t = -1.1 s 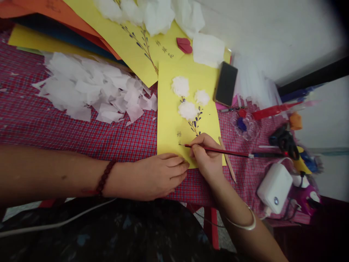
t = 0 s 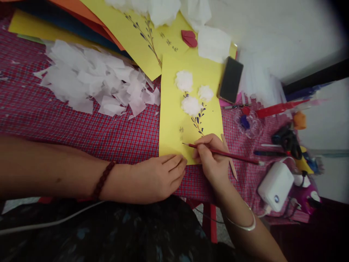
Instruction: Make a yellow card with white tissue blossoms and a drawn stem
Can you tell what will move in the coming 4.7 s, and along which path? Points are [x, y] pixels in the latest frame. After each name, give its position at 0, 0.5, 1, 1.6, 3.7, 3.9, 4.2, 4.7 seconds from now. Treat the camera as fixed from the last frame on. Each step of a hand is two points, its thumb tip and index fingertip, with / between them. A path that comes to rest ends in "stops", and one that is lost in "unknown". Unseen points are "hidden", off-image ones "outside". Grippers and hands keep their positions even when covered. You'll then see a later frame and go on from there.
yellow card with three white tissue blossoms: [191, 109] [191, 109] [191, 108] [191, 109] [200, 134] [208, 135] [209, 128] [281, 77]
thin red paintbrush: [224, 154] [222, 157] [223, 155] [223, 155] [229, 186] [206, 190] [206, 189] [215, 199]
left hand: [175, 184]/[185, 173] [176, 200]/[183, 175] [176, 199]/[183, 175] [177, 198]/[185, 175] [176, 139]/[175, 111] [175, 126]/[170, 107] [192, 119]/[192, 121] [208, 101]/[217, 69]
right hand: [200, 144]/[196, 147] [197, 148]/[194, 150] [198, 147]/[196, 150] [198, 149]/[196, 153] [226, 172]/[221, 165] [207, 178]/[201, 171] [204, 178]/[199, 173] [217, 185]/[210, 180]

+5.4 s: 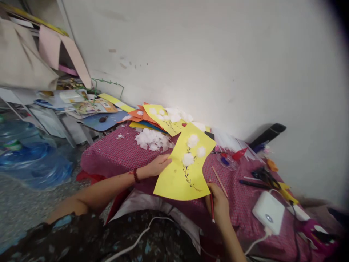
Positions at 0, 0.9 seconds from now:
yellow card with three white tissue blossoms: [185, 164] [165, 99]
left hand: [175, 162]/[178, 163] [157, 102]/[159, 100]

